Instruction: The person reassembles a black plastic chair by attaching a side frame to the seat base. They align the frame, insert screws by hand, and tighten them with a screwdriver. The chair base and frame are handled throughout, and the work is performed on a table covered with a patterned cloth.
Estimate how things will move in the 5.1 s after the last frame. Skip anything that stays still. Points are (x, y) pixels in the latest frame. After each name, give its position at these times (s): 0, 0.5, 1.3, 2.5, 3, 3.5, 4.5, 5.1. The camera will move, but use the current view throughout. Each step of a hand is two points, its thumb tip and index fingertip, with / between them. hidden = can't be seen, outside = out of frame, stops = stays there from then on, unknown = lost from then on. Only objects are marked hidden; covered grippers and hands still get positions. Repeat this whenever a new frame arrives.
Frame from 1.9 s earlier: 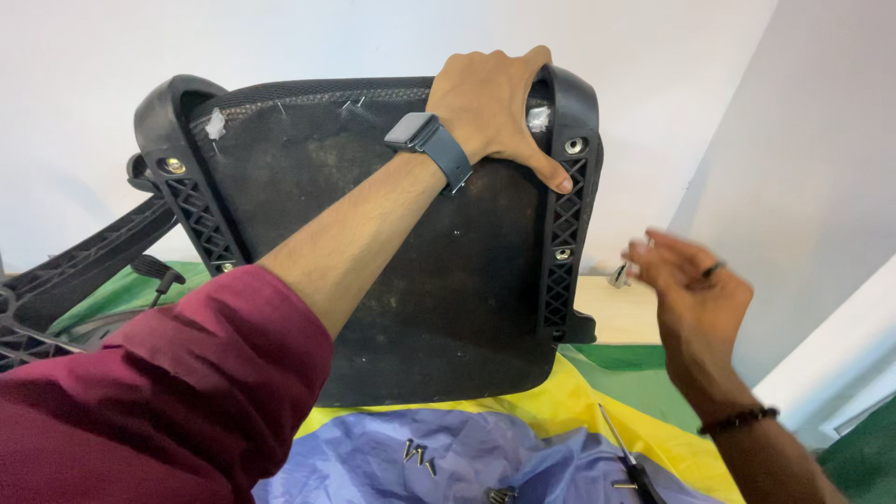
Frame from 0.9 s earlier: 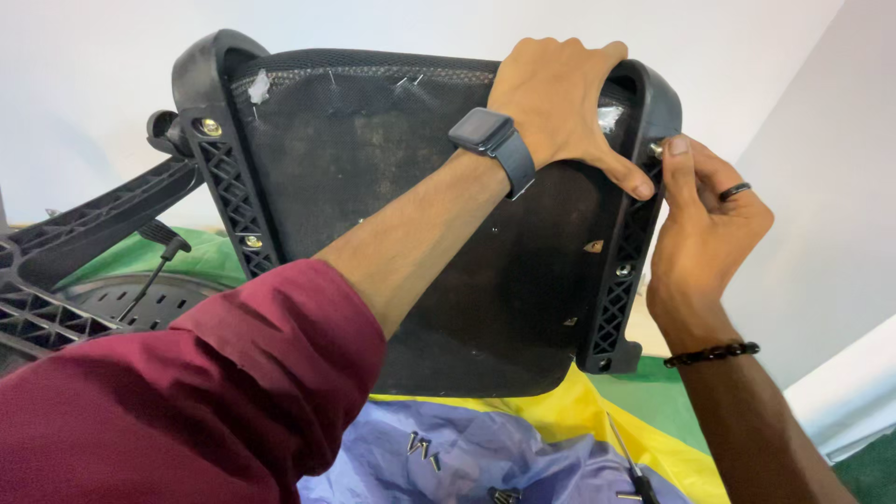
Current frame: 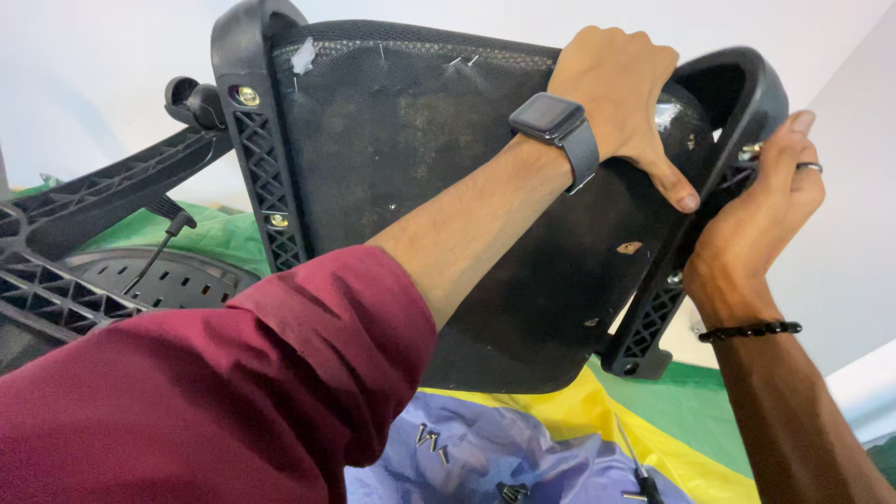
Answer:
black chair seat base: (469, 203) (465, 207) (469, 212) (472, 210) (475, 206) (462, 205) (454, 210) (457, 219)
black plastic lattice side frame: (696, 224) (680, 214) (680, 218) (668, 202) (654, 193) (666, 203) (650, 207) (652, 210)
small metal screw: (750, 150) (722, 139) hidden hidden hidden hidden (691, 135) hidden
left hand: (679, 210)/(635, 95) (691, 193)/outside (687, 183)/(667, 46) (672, 195)/(626, 103) (670, 194)/(631, 109) (681, 197)/(627, 110) (677, 194)/(682, 30) (677, 189)/(673, 36)
right hand: (805, 125)/(745, 157) (766, 109)/(738, 128) (723, 118)/(725, 114) (708, 112)/(724, 102) (690, 120)/(713, 101) (702, 122)/(712, 113) (685, 141)/(706, 135) (692, 124)/(691, 174)

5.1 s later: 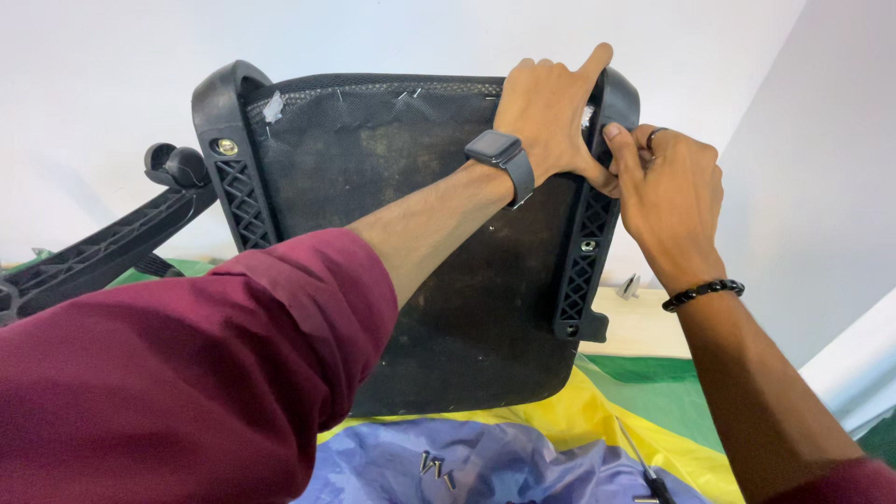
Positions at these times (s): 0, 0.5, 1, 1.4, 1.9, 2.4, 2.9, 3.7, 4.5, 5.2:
black chair seat base: (423, 241) (416, 242) (414, 238) (416, 239) (421, 236) (414, 237) stops
black-handled screwdriver: (648, 473) (648, 473) (648, 473) (648, 473) (648, 473) (648, 473) (648, 473) (648, 473) (683, 361) (677, 230)
right hand: (610, 131)/(620, 173) (618, 131)/(618, 175) (614, 131)/(626, 170) (606, 150)/(629, 173) (620, 120)/(605, 154) (616, 142)/(612, 179) (618, 146)/(627, 175) (639, 397)/(654, 412) (698, 385)/(686, 388) (680, 253)/(687, 242)

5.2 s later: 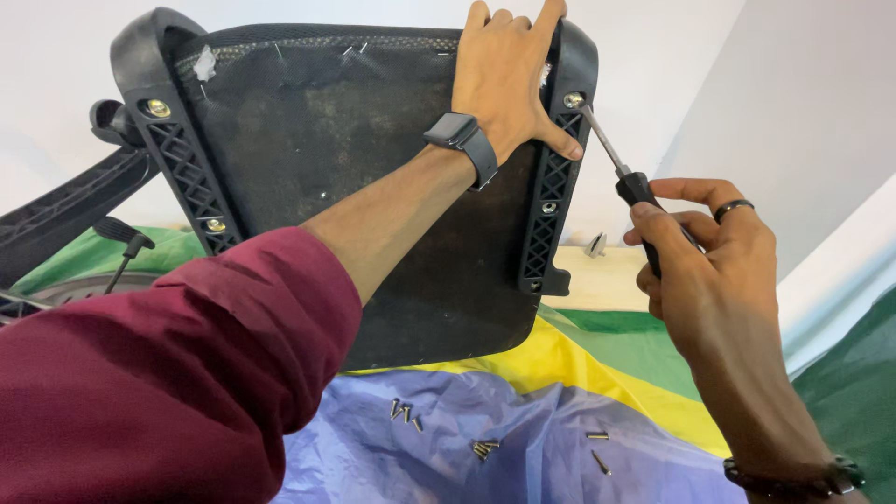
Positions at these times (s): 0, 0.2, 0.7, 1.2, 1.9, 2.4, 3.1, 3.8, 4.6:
black chair seat base: (375, 196) (377, 193) (364, 193) (362, 196) (364, 212) stops
black plastic lattice side frame: (559, 171) (560, 173) (549, 179) (549, 187) stops
black-handled screwdriver: (631, 185) (632, 189) (578, 194) (597, 213) (661, 210) (667, 202) (644, 183) (649, 185) (660, 190)
left hand: (573, 155)/(548, 8) (576, 152)/(550, 8) (575, 154)/(547, 14) (575, 161)/(543, 14) (500, 133)/outside (503, 146)/(510, 43) (504, 148)/(501, 47) (509, 153)/(497, 58) (534, 161)/(494, 66)
right hand: (644, 211)/(653, 200) (642, 208)/(653, 198) (628, 182)/(641, 200) (632, 191)/(656, 200) (639, 180)/(660, 188) (642, 170)/(648, 203) (617, 161)/(627, 189) (638, 154)/(654, 185) (644, 160)/(658, 193)

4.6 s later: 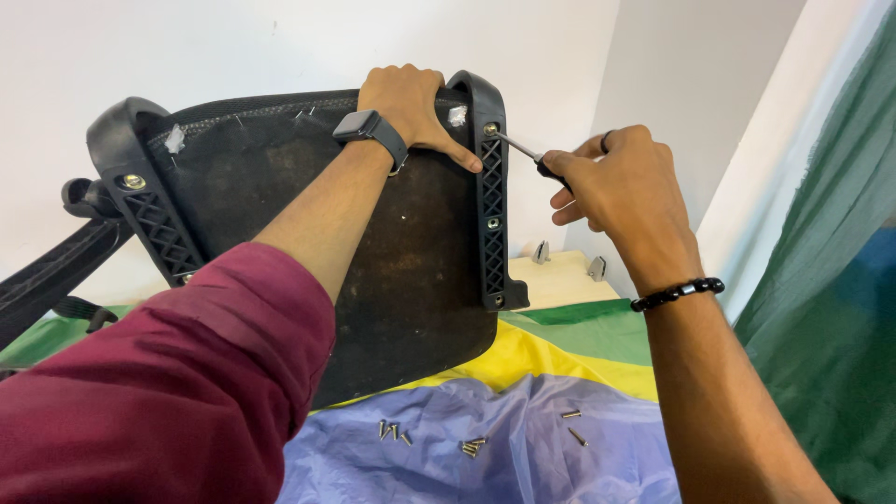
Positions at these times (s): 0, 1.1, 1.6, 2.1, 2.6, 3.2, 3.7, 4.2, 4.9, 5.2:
black chair seat base: (339, 245) (340, 245) (332, 240) (330, 237) (334, 238) (331, 238) (328, 235) (364, 236) (484, 192) (483, 203)
black plastic lattice side frame: (493, 192) (497, 195) (493, 194) (488, 191) (490, 193) (491, 193) (495, 197) (514, 183) (474, 97) (451, 133)
small metal screw: (491, 130) (491, 130) (491, 130) (491, 130) (491, 130) (491, 130) (491, 130) (512, 122) (398, 73) (364, 131)
black-handled screwdriver: (545, 164) (555, 171) (551, 167) (559, 164) (541, 162) (544, 164) (580, 139) (552, 228) (568, 69) (538, 81)
left hand: (473, 179)/(427, 109) (477, 183)/(429, 111) (487, 175)/(428, 126) (477, 172)/(421, 120) (481, 172)/(426, 121) (480, 170)/(426, 125) (456, 167)/(422, 110) (466, 160)/(441, 89) (407, 114)/(369, 101) (365, 165)/(330, 152)
right hand: (552, 160)/(568, 183) (557, 162)/(568, 198) (551, 176)/(569, 193) (562, 171)/(581, 187) (548, 171)/(563, 176) (552, 169)/(566, 172) (569, 158)/(573, 188) (491, 269)/(544, 246) (532, 155)/(574, 92) (516, 162)/(565, 113)

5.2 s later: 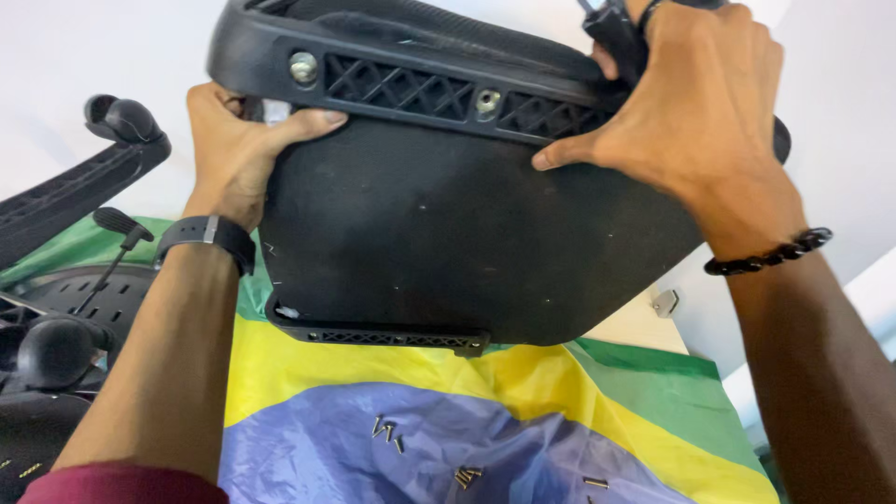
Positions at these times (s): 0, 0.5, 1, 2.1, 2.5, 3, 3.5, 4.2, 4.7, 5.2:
black chair seat base: (483, 203) (452, 216) (449, 207) (491, 168) (473, 195) (466, 200) (474, 213) (459, 211) (450, 206) (398, 195)
black plastic lattice side frame: (441, 92) (389, 147) (386, 139) (375, 6) outside outside outside outside outside outside
small metal screw: (302, 66) (263, 151) (259, 140) outside outside outside outside outside outside outside
black-handled screwdriver: (610, 31) (495, 65) (521, 76) (773, 94) (778, 63) (756, 90) outside outside outside outside
left hand: (329, 115)/(296, 89) (307, 185)/(282, 140) (314, 159)/(290, 133) outside outside/(200, 17) outside/(230, 47) outside/(216, 48) outside/(243, 49) outside/(228, 44) outside/(150, 3)
right hand: (550, 154)/(641, 92) (483, 186)/(528, 98) (477, 171)/(543, 85) (725, 52)/(752, 76) (687, 73)/(717, 108) (689, 99)/(716, 143) (570, 10)/outside (553, 9)/outside (496, 6)/(512, 53) unknown

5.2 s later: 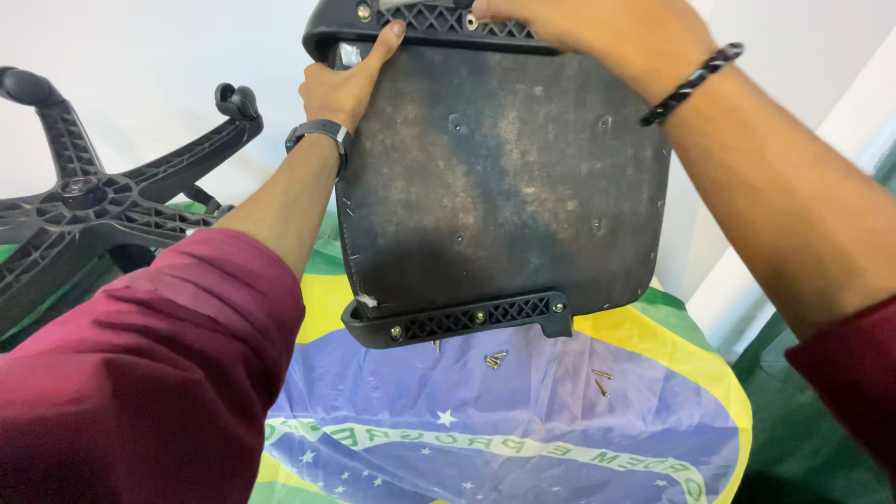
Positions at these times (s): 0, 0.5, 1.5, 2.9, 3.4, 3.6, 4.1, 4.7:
black chair seat base: (501, 175) (516, 220) (503, 211) (501, 218) stops
black plastic lattice side frame: (451, 22) (477, 69) (476, 61) (485, 66) (484, 65) (483, 61) (485, 61) (491, 63)
black-handled screwdriver: (528, 40) (458, 21) (461, 22) (462, 27) (467, 20) (464, 24) (466, 23) (481, 18)
left hand: (400, 35)/(341, 72) (430, 83)/(394, 108) (435, 77)/(392, 109) (446, 80)/(407, 112) (444, 78)/(406, 115) (444, 77)/(407, 115) (446, 78)/(409, 117) (452, 78)/(412, 114)

